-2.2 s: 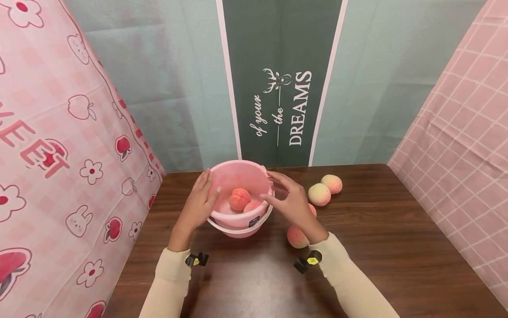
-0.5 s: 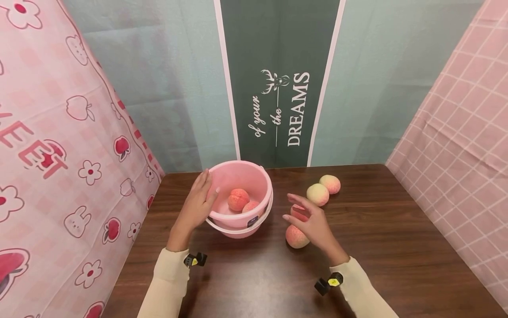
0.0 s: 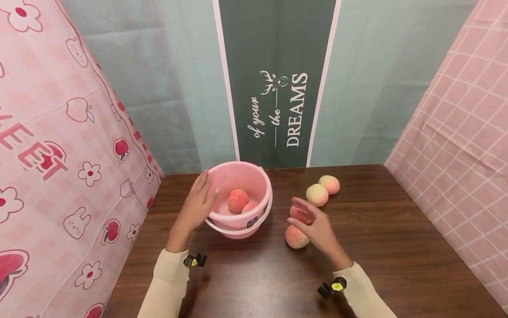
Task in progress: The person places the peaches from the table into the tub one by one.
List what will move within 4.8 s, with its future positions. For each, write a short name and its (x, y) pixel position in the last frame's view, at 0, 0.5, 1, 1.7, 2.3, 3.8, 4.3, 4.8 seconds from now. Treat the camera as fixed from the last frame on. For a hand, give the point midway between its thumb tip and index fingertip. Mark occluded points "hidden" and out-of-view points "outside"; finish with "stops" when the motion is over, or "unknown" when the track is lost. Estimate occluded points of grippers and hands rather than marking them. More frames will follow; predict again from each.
right hand: (298, 212) (302, 217) (304, 219) (303, 225) (302, 231) (302, 236) (301, 233) (302, 228)

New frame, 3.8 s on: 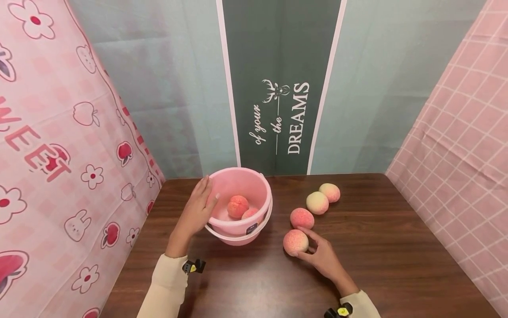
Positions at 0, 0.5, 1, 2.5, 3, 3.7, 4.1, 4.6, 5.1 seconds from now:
pink and yellow peach: (295, 242) (295, 240) (295, 235) (294, 210) (290, 206) (284, 201) (283, 198) (279, 194) (271, 194)
right hand: (302, 243) (301, 241) (302, 235) (301, 210) (298, 205) (290, 200) (289, 197) (284, 194) (275, 193)

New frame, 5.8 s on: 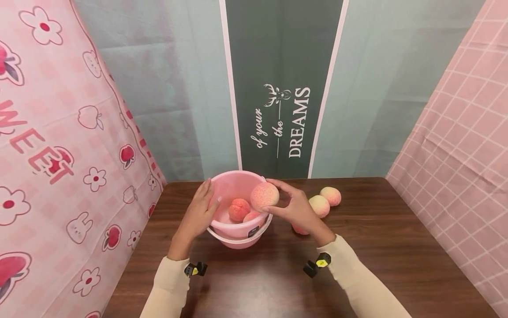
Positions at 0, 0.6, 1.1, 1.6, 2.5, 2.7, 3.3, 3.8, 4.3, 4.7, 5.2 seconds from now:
pink and yellow peach: (264, 197) (260, 197) (258, 198) (255, 198) (254, 198) (255, 198) (227, 220) stops
right hand: (270, 196) (265, 196) (262, 196) (260, 197) (259, 198) (260, 198) (262, 197) (272, 197) (287, 200) (294, 203) (306, 208)

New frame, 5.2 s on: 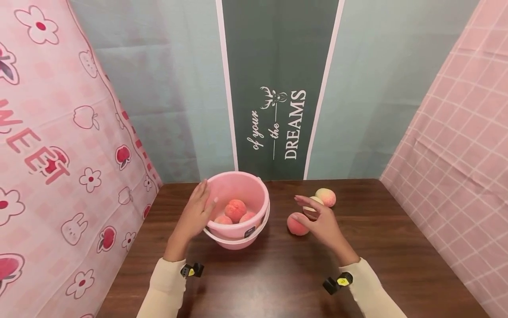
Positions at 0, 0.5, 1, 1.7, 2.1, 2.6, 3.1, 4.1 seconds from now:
right hand: (301, 208) (307, 214) (310, 216) (309, 218) (308, 219) (305, 222) stops

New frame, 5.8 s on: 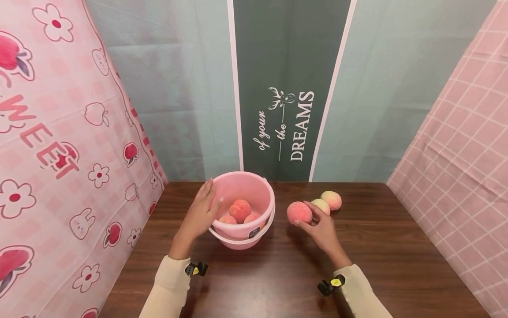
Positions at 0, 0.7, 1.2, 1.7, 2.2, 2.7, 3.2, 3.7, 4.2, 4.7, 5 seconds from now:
reddish peach with a pale side: (299, 214) (296, 208) (295, 203) (294, 201) (289, 196) (283, 194) (274, 194) (267, 195) (262, 197) (238, 220) (238, 220)
right hand: (306, 213) (303, 208) (302, 203) (302, 200) (297, 196) (290, 194) (280, 193) (272, 194) (267, 197) (272, 196) (279, 196)

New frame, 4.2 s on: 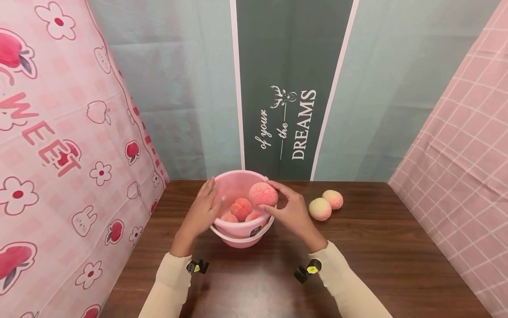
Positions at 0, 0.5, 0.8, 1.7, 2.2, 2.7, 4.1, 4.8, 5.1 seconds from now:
reddish peach with a pale side: (264, 196) (240, 218) stops
right hand: (268, 195) (274, 195) (280, 195) (303, 197) (310, 199) (321, 200) (331, 207) (327, 209) (325, 208)

